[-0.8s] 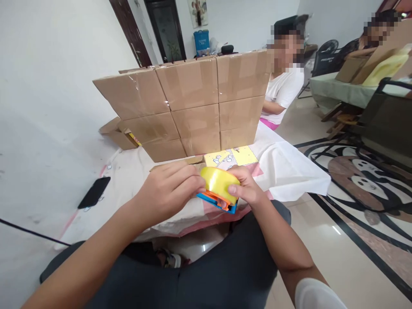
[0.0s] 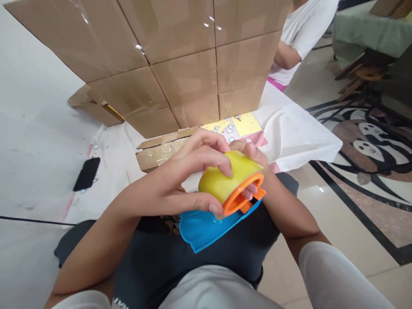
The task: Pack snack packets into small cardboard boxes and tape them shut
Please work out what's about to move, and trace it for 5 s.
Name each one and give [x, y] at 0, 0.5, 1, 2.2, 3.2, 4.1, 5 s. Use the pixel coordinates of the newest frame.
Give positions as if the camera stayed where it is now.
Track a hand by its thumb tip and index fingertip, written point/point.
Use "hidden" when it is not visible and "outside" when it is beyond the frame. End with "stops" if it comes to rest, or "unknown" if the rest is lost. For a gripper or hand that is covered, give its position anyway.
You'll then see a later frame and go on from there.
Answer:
yellow tape roll in blue and orange dispenser: [229, 191] [228, 177] [209, 174] [213, 179] [234, 178] [237, 156] [237, 183]
left hand: [227, 210]/[232, 180] [215, 192]/[213, 184] [201, 185]/[201, 182] [200, 193]/[201, 185] [203, 172]/[210, 176] [204, 156]/[178, 155] [201, 251]/[212, 253]

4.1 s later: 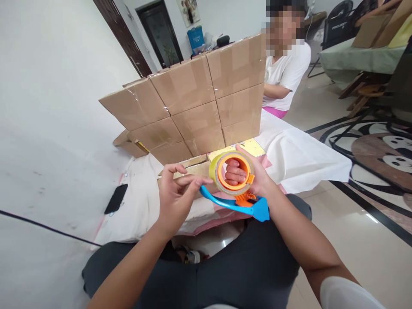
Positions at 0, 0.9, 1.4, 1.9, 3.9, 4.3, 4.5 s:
yellow tape roll in blue and orange dispenser: [233, 179] [227, 199] [208, 245] [203, 259] [203, 285] outside outside
left hand: [203, 179]/[186, 179] [203, 257]/[211, 258] [184, 251]/[184, 239] [173, 254]/[155, 245] unknown

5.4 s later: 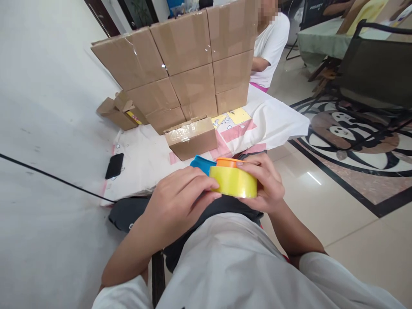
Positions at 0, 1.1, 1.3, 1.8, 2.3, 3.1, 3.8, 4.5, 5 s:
yellow tape roll in blue and orange dispenser: [230, 179] [232, 181] [233, 182] [234, 187] [237, 216] [234, 225] [232, 223] [231, 224] [234, 222]
left hand: [214, 191]/[216, 192] [228, 202]/[227, 195] [229, 198]/[231, 195] [226, 199]/[231, 202] [233, 226]/[231, 224] [229, 238]/[224, 240] [228, 234]/[225, 233] [220, 221]/[222, 228] [222, 220]/[218, 229]
right hand: [232, 195]/[238, 164] [229, 193]/[229, 169] [227, 191]/[227, 170] [229, 197]/[226, 178] [235, 234]/[220, 205] [231, 241]/[218, 221] [230, 238]/[219, 218] [229, 240]/[222, 215] [231, 240]/[223, 215]

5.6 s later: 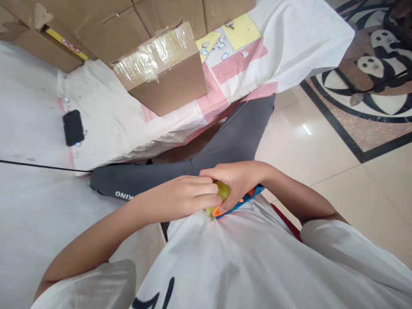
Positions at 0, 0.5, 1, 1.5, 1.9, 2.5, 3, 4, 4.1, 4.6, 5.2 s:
yellow tape roll in blue and orange dispenser: [225, 196] [223, 193] [220, 195] [213, 202] [211, 200] [213, 198] [216, 194] [217, 190] [217, 188] [209, 182] [210, 174]
left hand: [209, 198]/[213, 207] [209, 203]/[217, 203] [205, 196]/[201, 199] [199, 202]/[194, 207] [187, 204]/[185, 211] [184, 208]/[183, 211] [185, 212]/[187, 213] [189, 224]/[190, 228] [189, 224]/[190, 228] [183, 222]/[185, 227] [179, 206]/[179, 210]
right hand: [223, 216]/[215, 188] [218, 211]/[209, 187] [217, 212]/[202, 190] [211, 217]/[198, 195] [211, 217]/[198, 192] [221, 209]/[204, 185] [227, 194]/[208, 178] [229, 182]/[209, 173] [228, 180]/[207, 172] [210, 182]/[199, 173] [211, 184]/[204, 164]

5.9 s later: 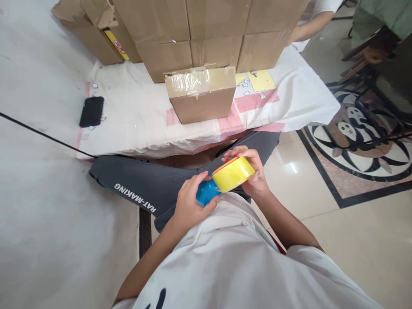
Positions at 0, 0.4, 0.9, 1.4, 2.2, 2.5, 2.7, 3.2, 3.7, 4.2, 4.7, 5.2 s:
yellow tape roll in blue and orange dispenser: [229, 177] [229, 172] [232, 175] [228, 192] [227, 194] [227, 194] [226, 195] [225, 194] [227, 191] [221, 189] [223, 188] [224, 184]
left hand: [214, 195]/[208, 173] [224, 202]/[210, 168] [229, 184]/[231, 180] [215, 194]/[218, 195] [212, 208]/[215, 206] [208, 210]/[211, 209] [205, 210]/[207, 211] [201, 212]/[202, 214] [201, 216]/[197, 209] [222, 208]/[211, 184] [217, 205]/[210, 179] [223, 198]/[215, 172]
right hand: [250, 178]/[239, 158] [253, 164]/[240, 153] [238, 177]/[232, 161] [232, 186]/[222, 174] [237, 184]/[222, 178] [238, 185]/[222, 178] [237, 185]/[221, 179] [234, 182]/[218, 178] [240, 178]/[222, 173] [240, 181]/[224, 171] [231, 195]/[227, 176] [233, 185]/[232, 171]

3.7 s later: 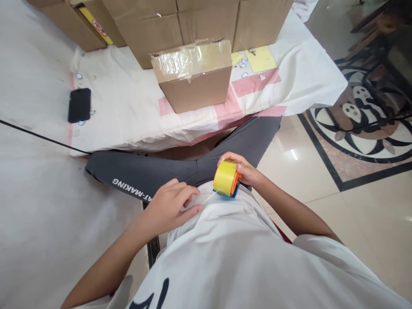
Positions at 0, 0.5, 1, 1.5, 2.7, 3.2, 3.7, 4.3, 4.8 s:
left hand: [200, 207]/[196, 200] [221, 197]/[210, 174] [217, 195]/[209, 169] [222, 187]/[213, 162] [205, 180]/[211, 176] [200, 183]/[207, 178] [195, 174]/[201, 171] [191, 166]/[198, 159] [194, 172]/[200, 167]
right hand: [239, 166]/[221, 163] [239, 169]/[223, 160] [230, 185]/[226, 165] [232, 174]/[231, 160] [242, 162]/[225, 158] [244, 161]/[229, 158] [232, 176]/[224, 155] [231, 175]/[221, 152] [238, 167]/[223, 158]

